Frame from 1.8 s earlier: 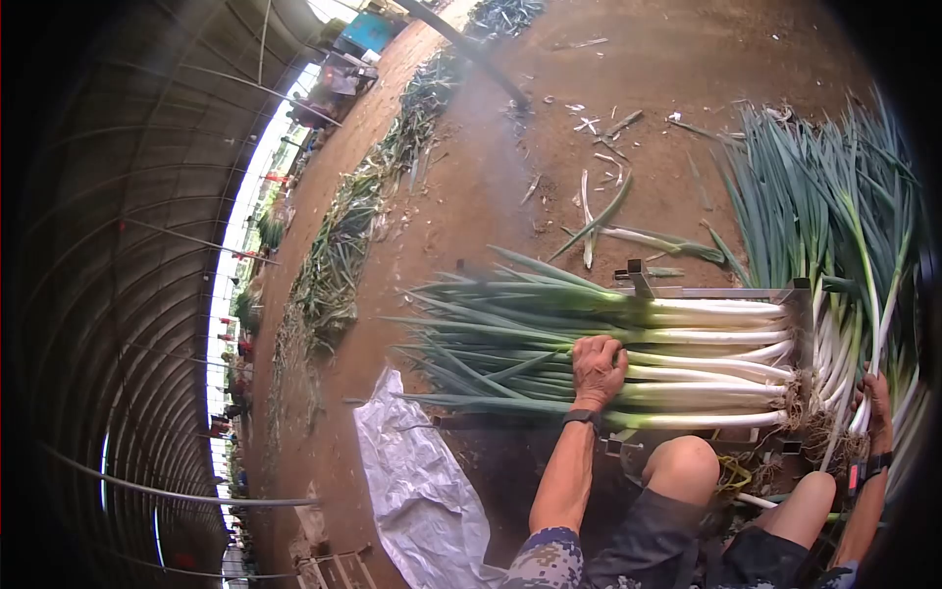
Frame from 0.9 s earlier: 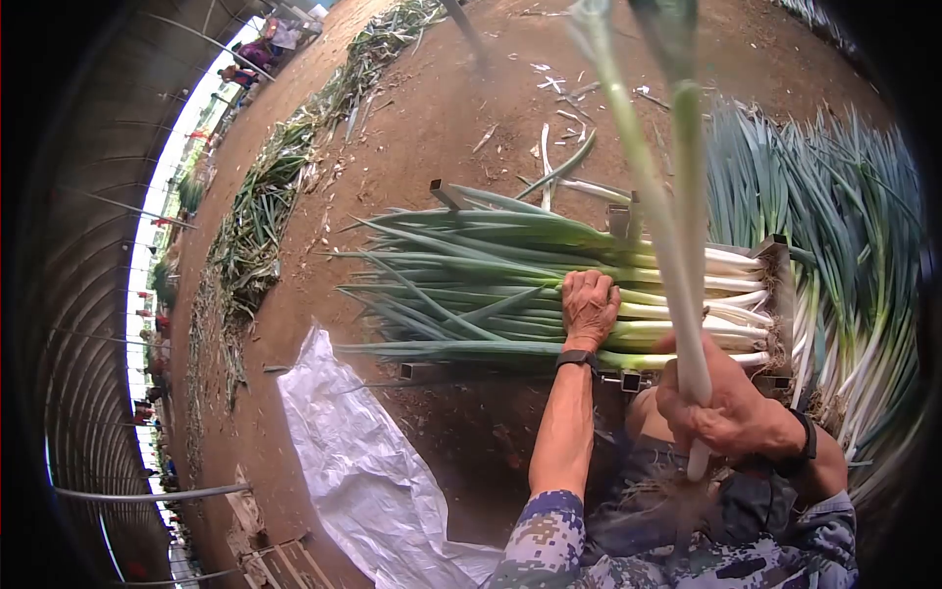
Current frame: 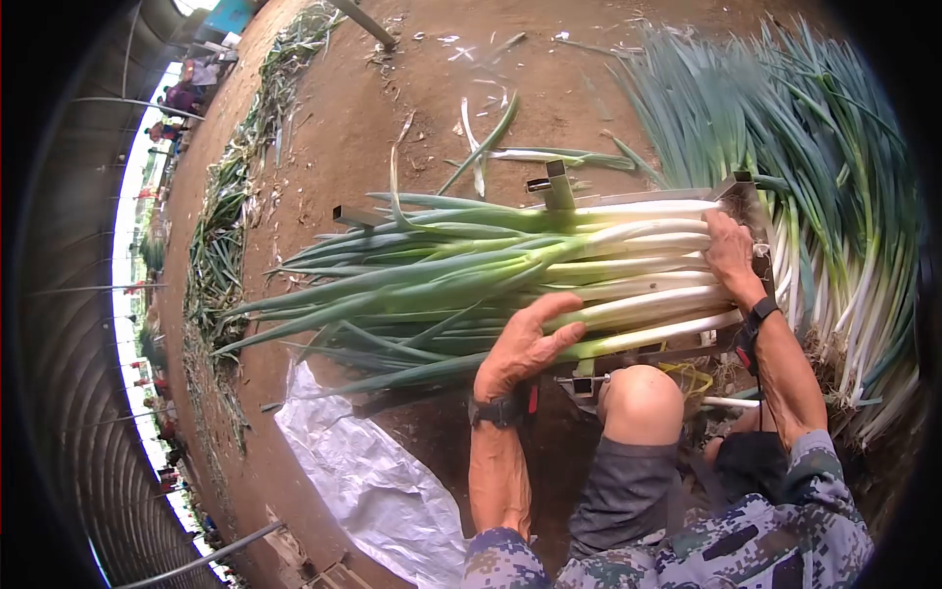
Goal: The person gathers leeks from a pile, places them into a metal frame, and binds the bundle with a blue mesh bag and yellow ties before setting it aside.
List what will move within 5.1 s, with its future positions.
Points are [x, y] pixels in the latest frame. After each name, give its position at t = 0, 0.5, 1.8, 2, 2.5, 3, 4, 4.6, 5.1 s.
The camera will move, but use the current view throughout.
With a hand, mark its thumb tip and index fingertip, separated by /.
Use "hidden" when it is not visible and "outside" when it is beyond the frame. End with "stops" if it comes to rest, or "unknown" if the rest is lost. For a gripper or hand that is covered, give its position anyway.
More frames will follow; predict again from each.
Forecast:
pair of leeks: [542, 253] [538, 252] [536, 258] [552, 251] [556, 247] [556, 243] [524, 228] stops
torn leek leaf: [396, 174] [406, 161] [700, 284] [399, 102] hidden hidden hidden hidden hidden
small bunch of leeks: hidden hidden hidden hidden hidden hidden [867, 266] [855, 242] [807, 248]
left hand: [583, 329]/[577, 304] [482, 222]/[477, 205] [804, 415]/[809, 391] [494, 117]/[430, 57] [532, 252]/[525, 226] [550, 255]/[530, 231] [530, 233]/[508, 210] [812, 374]/[826, 350] [764, 359]/[766, 348]
right hand: [709, 237]/[707, 225] [706, 232]/[702, 223] [701, 237]/[698, 221] [704, 232]/[699, 223] [704, 230]/[700, 216] [659, 236]/[676, 202] [851, 320]/[862, 313] [838, 296]/[845, 282] [809, 297]/[821, 286]

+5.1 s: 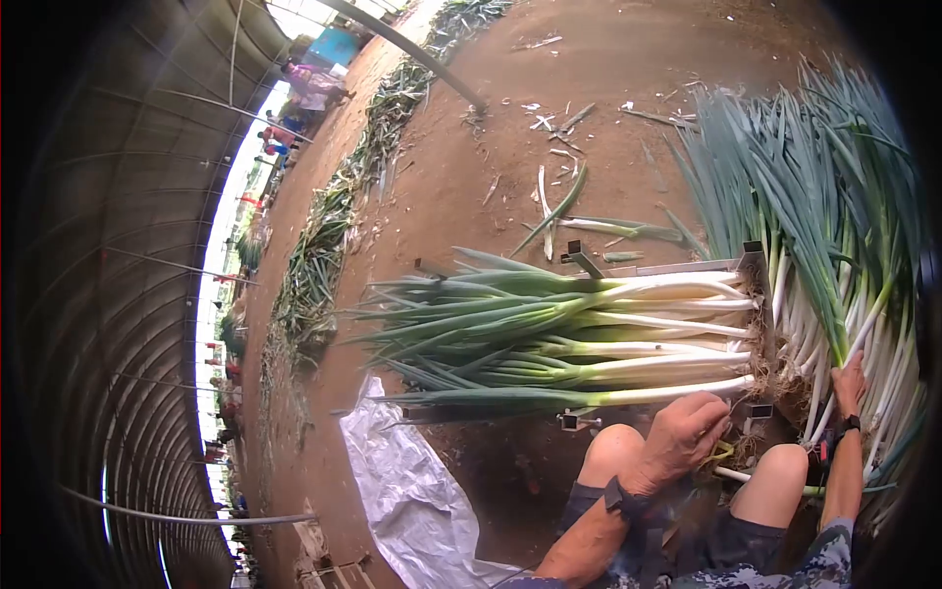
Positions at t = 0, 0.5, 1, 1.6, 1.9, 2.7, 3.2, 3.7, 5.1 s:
small bunch of leeks: [842, 317] [874, 316] [796, 443] [757, 449] [543, 390] [570, 341] [561, 367] [564, 383] [582, 373]
left hand: [724, 420]/[725, 410] [781, 432]/[780, 404] [795, 499]/[816, 487] [747, 580]/[772, 553] [551, 478]/[541, 425] [538, 365]/[536, 341] [540, 396]/[534, 375] [554, 403]/[553, 394] [574, 382]/[570, 374]
right hand: [840, 370]/[854, 357] [853, 407]/[856, 366] outside/[764, 557] outside/[759, 573] [698, 494]/[704, 454] [652, 347]/[658, 321] [636, 406]/[646, 385] [643, 409]/[655, 398] [657, 376]/[656, 359]

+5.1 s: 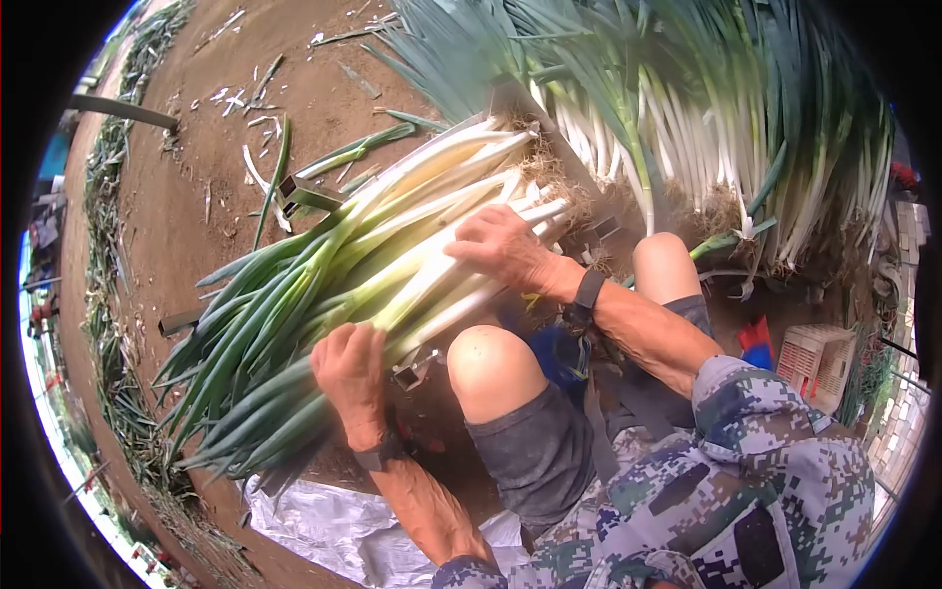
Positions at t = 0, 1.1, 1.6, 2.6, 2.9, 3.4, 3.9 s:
pair of leeks: hidden hidden hidden [654, 96] [539, 72] [269, 344] [339, 287]
left hand: [379, 333]/[368, 328] [382, 309]/[377, 317] [372, 310]/[371, 316] [374, 306]/[370, 315] [376, 303]/[374, 315] [379, 308]/[373, 311] [379, 314]/[375, 315]
right hand: [463, 264]/[450, 247] [500, 202]/[501, 199] [633, 146]/[631, 134] [700, 153]/[679, 145] [612, 238]/[543, 182] [388, 292]/[331, 280] [496, 193]/[484, 177]

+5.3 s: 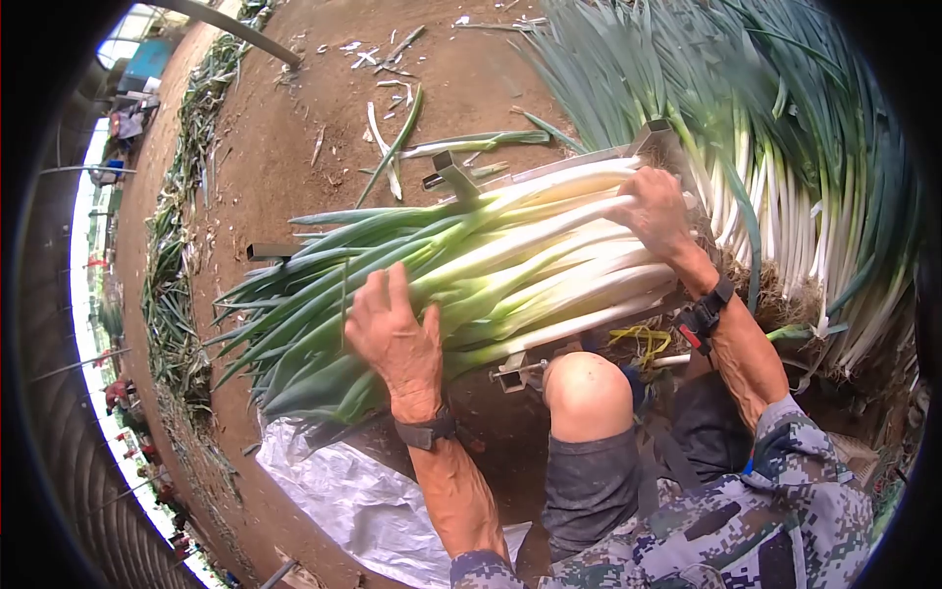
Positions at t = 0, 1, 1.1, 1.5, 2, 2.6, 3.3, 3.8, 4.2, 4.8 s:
pair of leeks: [449, 277] [480, 212] [480, 210] [478, 214] [478, 219] [478, 219] hidden hidden hidden hidden
long loose leek leaf: [748, 221] [748, 221] [748, 221] [748, 221] [748, 221] [752, 217] [694, 70] hidden hidden hidden
thick bunch of leeks: hidden hidden hidden [702, 124] [702, 124] [702, 124] [702, 124] [719, 172] [745, 159] [805, 189]
left hand: [428, 303]/[400, 272] [439, 226]/[434, 203] [440, 222]/[437, 200] [437, 218]/[432, 204] [441, 217]/[438, 204] [438, 217]/[432, 205] [442, 213]/[436, 203] [445, 212]/[439, 202] [432, 219]/[430, 205] [432, 220]/[423, 205]
right hand: [602, 215]/[627, 193] [571, 162]/[589, 159] [566, 163]/[583, 160] [665, 155]/[668, 138] [742, 249]/[756, 242] [746, 264]/[749, 267] [665, 224]/[669, 213] [655, 258]/[671, 231] [678, 251]/[691, 229] [760, 315]/[754, 287]

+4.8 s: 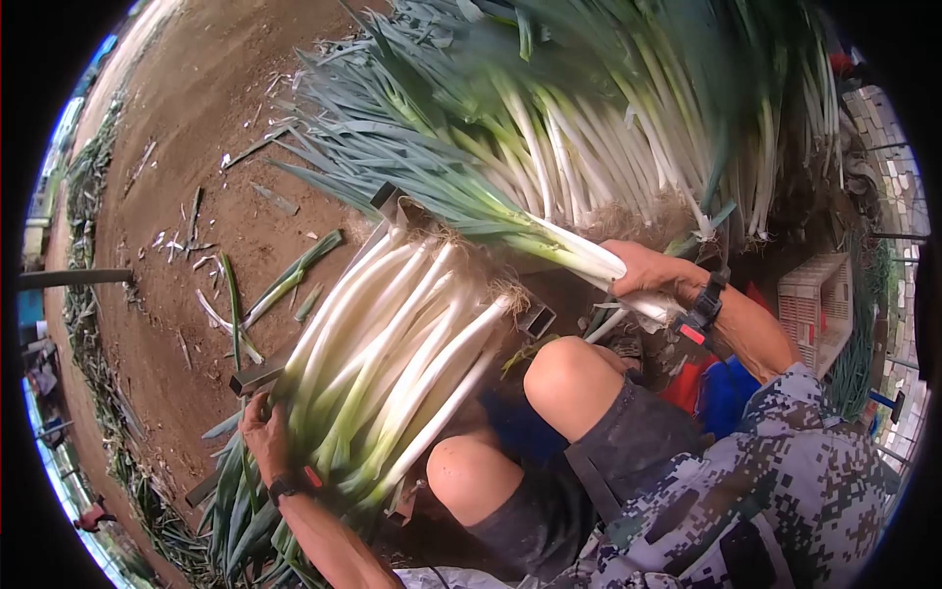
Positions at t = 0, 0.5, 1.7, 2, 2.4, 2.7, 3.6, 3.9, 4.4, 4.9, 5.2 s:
thick bunch of leeks: [508, 224] [755, 549] outside outside outside outside [293, 512] [268, 549] [266, 534] [294, 533] [312, 555]
left hand: [279, 407]/[266, 395] [355, 573]/[350, 541] [772, 410]/[740, 379] [771, 435]/[734, 399] [577, 583]/[596, 459] outside [351, 500]/[310, 494] [343, 488]/[314, 480] [337, 481]/[323, 478] [324, 531]/[315, 525] [365, 511]/[357, 502]
right hand: [610, 291]/[591, 262] [700, 393]/[665, 374] [733, 481]/[770, 402] [711, 474]/[754, 397] [698, 496]/[708, 453] [593, 524]/[525, 531] [370, 341]/[365, 304] [379, 344]/[385, 304] [373, 343]/[380, 302] [381, 350]/[374, 316] [428, 422]/[414, 402]

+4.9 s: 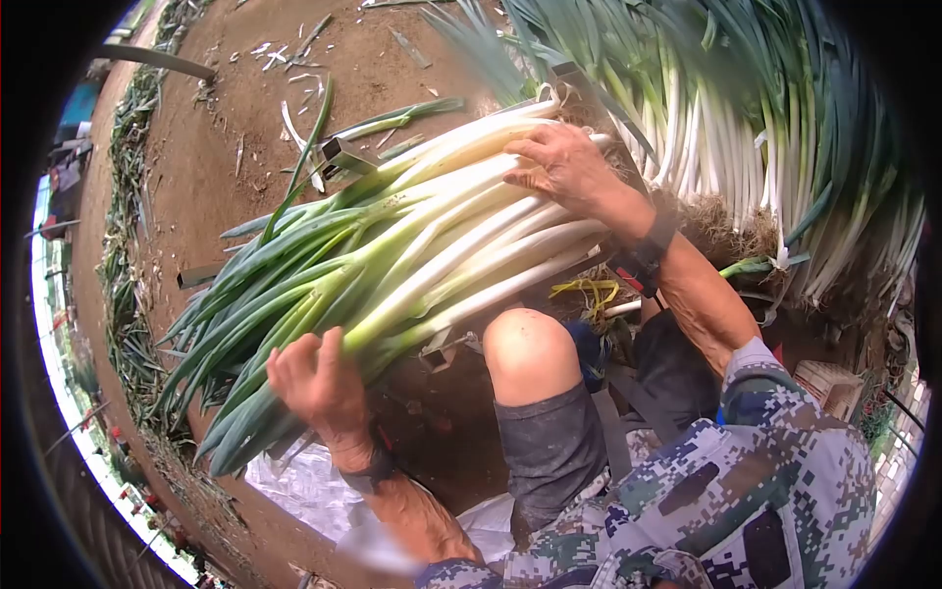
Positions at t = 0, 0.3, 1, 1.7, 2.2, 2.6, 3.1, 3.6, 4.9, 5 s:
thick bunch of leeks: [380, 265] [388, 286] [392, 283] [371, 274] [345, 204] [358, 204] [367, 207] [365, 215] [383, 190] [379, 195]
left hand: [338, 347]/[336, 332] [385, 352]/[387, 335] [412, 340]/[419, 322] [366, 299]/[346, 270] [340, 210]/[306, 180] [348, 206]/[306, 202] [348, 203]/[306, 197] [349, 215]/[306, 190] [362, 210]/[356, 195] [365, 207]/[357, 194]
right hand: [509, 182]/[516, 152] [511, 279]/[509, 251] [547, 268]/[547, 248] [497, 200]/[489, 178] [466, 133]/[459, 108] [463, 144]/[462, 118] [495, 185]/[498, 156] [540, 140]/[551, 140] [527, 119]/[542, 118] [524, 133]/[529, 125]

